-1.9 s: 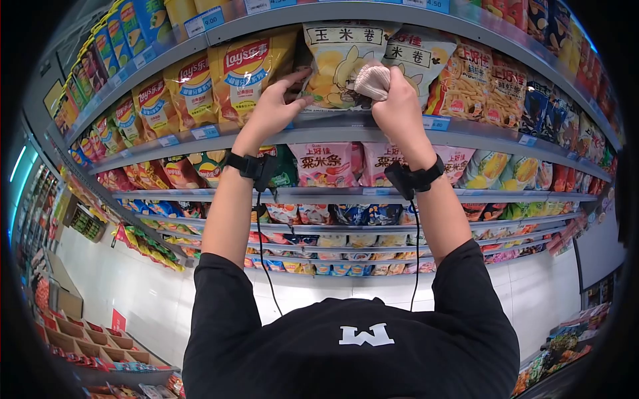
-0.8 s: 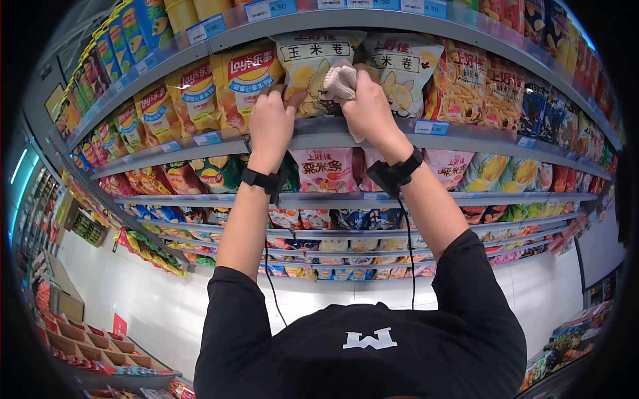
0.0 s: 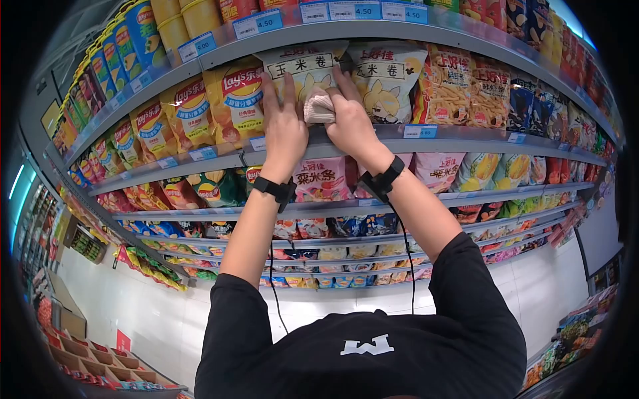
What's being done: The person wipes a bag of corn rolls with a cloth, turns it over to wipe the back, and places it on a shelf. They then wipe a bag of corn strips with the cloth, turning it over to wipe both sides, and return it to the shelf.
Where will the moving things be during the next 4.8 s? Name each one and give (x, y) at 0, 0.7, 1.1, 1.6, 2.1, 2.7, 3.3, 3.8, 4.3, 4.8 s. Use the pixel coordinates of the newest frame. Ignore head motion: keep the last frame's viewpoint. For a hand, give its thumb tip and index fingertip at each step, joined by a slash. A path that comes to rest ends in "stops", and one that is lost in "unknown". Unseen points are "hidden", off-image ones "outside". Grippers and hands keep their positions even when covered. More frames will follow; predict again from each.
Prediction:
pale pink cloth: (318, 108) (410, 97) (386, 96) (372, 102) (398, 125) (421, 156) (432, 193) (422, 218) (414, 237) (401, 235)
pale green corn roll bag: (385, 82) (393, 85) (394, 77) (388, 74) (396, 85) (412, 103) (391, 191) (394, 251) (379, 269) (360, 281)
left hand: (304, 110)/(287, 73) (361, 97)/(359, 81) (362, 83)/(350, 74) (346, 74)/(342, 63) (340, 81)/(355, 67) (376, 137)/(359, 91) (373, 207)/(337, 170) (374, 261)/(349, 231) (349, 252)/(342, 247) (358, 287)/(339, 258)
right hand: (332, 113)/(321, 91) (400, 106)/(416, 91) (384, 110)/(398, 96) (378, 110)/(384, 87) (392, 125)/(410, 106) (425, 136)/(423, 116) (411, 192)/(422, 174) (405, 223)/(417, 208) (397, 241)/(405, 229) (385, 237)/(394, 228)

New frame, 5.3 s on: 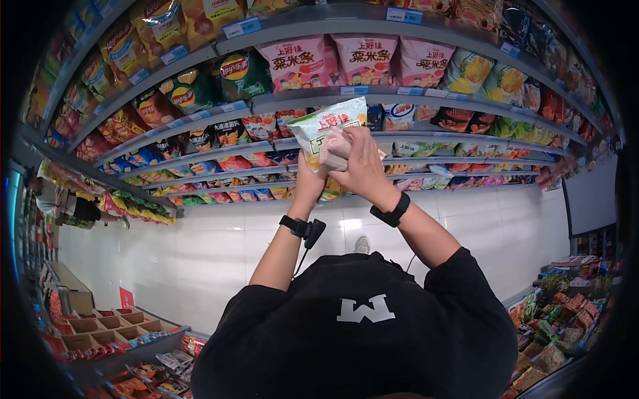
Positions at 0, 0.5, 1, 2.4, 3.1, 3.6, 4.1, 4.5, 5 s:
pale pink cloth: (335, 151) (343, 143) (336, 139) (379, 110) (381, 111) (363, 147) (387, 103) (381, 107) (356, 129)
pale green corn roll bag: (329, 143) (332, 146) (344, 144) (355, 130) (345, 124) (328, 113) (336, 116) (345, 118) (349, 123)
left hand: (332, 159)/(315, 144) (335, 160)/(318, 144) (349, 159)/(328, 141) (359, 143)/(340, 130) (346, 135)/(329, 124) (322, 124)/(313, 118) (335, 127)/(317, 120) (348, 132)/(326, 121) (357, 136)/(334, 122)
right hand: (333, 165)/(352, 124) (348, 159)/(346, 137) (347, 152)/(338, 135) (388, 121)/(386, 106) (384, 132)/(380, 114) (376, 148)/(368, 141) (391, 118)/(389, 103) (386, 114)/(382, 107) (369, 138)/(360, 124)

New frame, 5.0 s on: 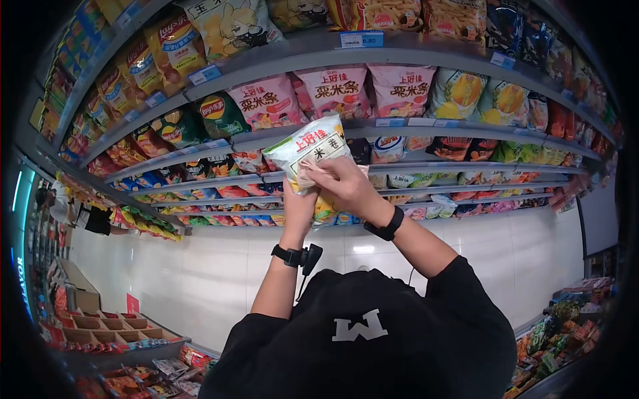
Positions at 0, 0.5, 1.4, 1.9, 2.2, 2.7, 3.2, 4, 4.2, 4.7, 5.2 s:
pale pink cloth: (308, 176) (299, 174) (373, 164) (332, 182) (335, 170) (334, 175) (389, 159) (357, 139) (346, 132) (306, 163) (314, 173)
pale green corn roll bag: (313, 165) (326, 171) (335, 175) (347, 170) (354, 179) (350, 176) (321, 150) (282, 148) (276, 154) (273, 153) (271, 152)
left hand: (320, 179)/(299, 164) (327, 189)/(315, 171) (329, 184)/(318, 162) (338, 212)/(335, 168) (338, 211)/(339, 168) (334, 211)/(335, 165) (315, 197)/(298, 153) (279, 184)/(284, 162) (276, 169)/(284, 157) stops
right hand: (324, 184)/(309, 171) (318, 183)/(298, 171) (361, 168)/(376, 157) (342, 199)/(332, 179) (349, 184)/(340, 160) (343, 189)/(332, 170) (386, 162)/(391, 153) (341, 142)/(360, 129) (335, 137)/(345, 124) (314, 180)/(303, 156) (327, 188)/(309, 174)

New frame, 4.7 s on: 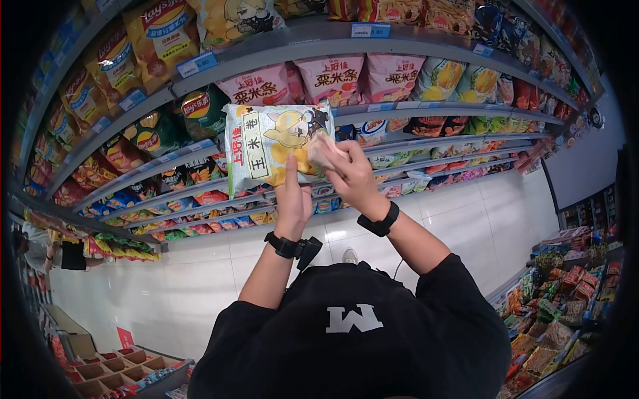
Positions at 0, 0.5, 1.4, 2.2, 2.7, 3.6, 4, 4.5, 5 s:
pale pink cloth: (323, 152) (331, 162) (324, 175) (359, 136) (354, 132) (345, 126) (356, 122) (347, 137) (328, 160)
pale green corn roll bag: (280, 146) (276, 145) (283, 146) (327, 127) (328, 152) (325, 159) (323, 157) (311, 149) (303, 142)
left hand: (288, 157)/(289, 147) (287, 157)/(288, 149) (291, 161)/(291, 151) (297, 163)/(300, 140) (308, 170)/(301, 142) (327, 178)/(303, 153) (326, 175)/(303, 152) (313, 163)/(292, 148) (304, 157)/(281, 144)
right hand: (331, 169)/(323, 145) (344, 175)/(328, 163) (341, 183)/(329, 170) (333, 170)/(360, 122) (359, 168)/(348, 150) (349, 143)/(347, 120) (355, 144)/(356, 120) (344, 165)/(339, 140) (340, 176)/(331, 154)

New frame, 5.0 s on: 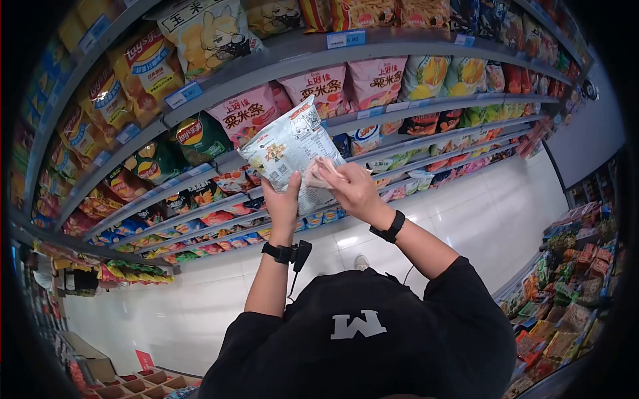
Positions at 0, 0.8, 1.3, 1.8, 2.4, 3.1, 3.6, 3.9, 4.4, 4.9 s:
pale pink cloth: (319, 174) (339, 171) (345, 163) (310, 170) (308, 155) (314, 175) (346, 133) (362, 128) (393, 115) (337, 160)
pale green corn roll bag: (295, 158) (287, 154) (285, 152) (331, 163) (340, 165) (342, 166) (339, 173) (339, 177) (331, 160) (322, 162)
left hand: (296, 172)/(274, 162) (283, 168)/(264, 161) (284, 168)/(263, 161) (331, 181)/(309, 161) (339, 183)/(312, 160) (338, 188)/(315, 163) (340, 190)/(319, 157) (341, 200)/(319, 154) (310, 208)/(290, 165) (320, 185)/(292, 166)
right hand: (333, 188)/(321, 168) (349, 186)/(340, 167) (354, 179)/(345, 159) (330, 174)/(310, 162) (326, 162)/(309, 152) (334, 179)/(312, 178) (341, 156)/(345, 124) (359, 144)/(362, 123) (382, 121)/(392, 106) (345, 177)/(338, 151)

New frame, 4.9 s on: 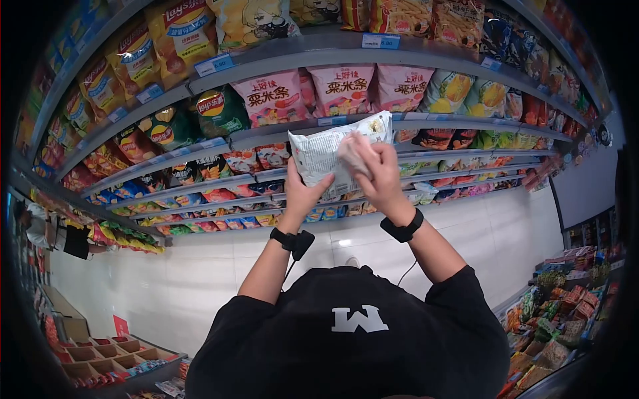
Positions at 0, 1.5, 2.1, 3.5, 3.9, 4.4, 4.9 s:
pale pink cloth: (353, 154) (321, 170) (324, 160) (381, 141) (391, 142) (388, 143) (380, 139)
pale green corn roll bag: (337, 155) (354, 153) (361, 156) (344, 181) (323, 169) stops
left hand: (332, 177)/(307, 154) (341, 177)/(321, 150) (345, 182)/(328, 150) (316, 148)/(322, 139) (299, 150)/(294, 139) (301, 156)/(295, 148) (286, 151)/(291, 146)
right hand: (358, 172)/(356, 145) (336, 183)/(321, 168) (340, 171)/(324, 154) (372, 158)/(377, 136) (372, 151)/(381, 128) (368, 149)/(374, 135) (361, 144)/(369, 130)

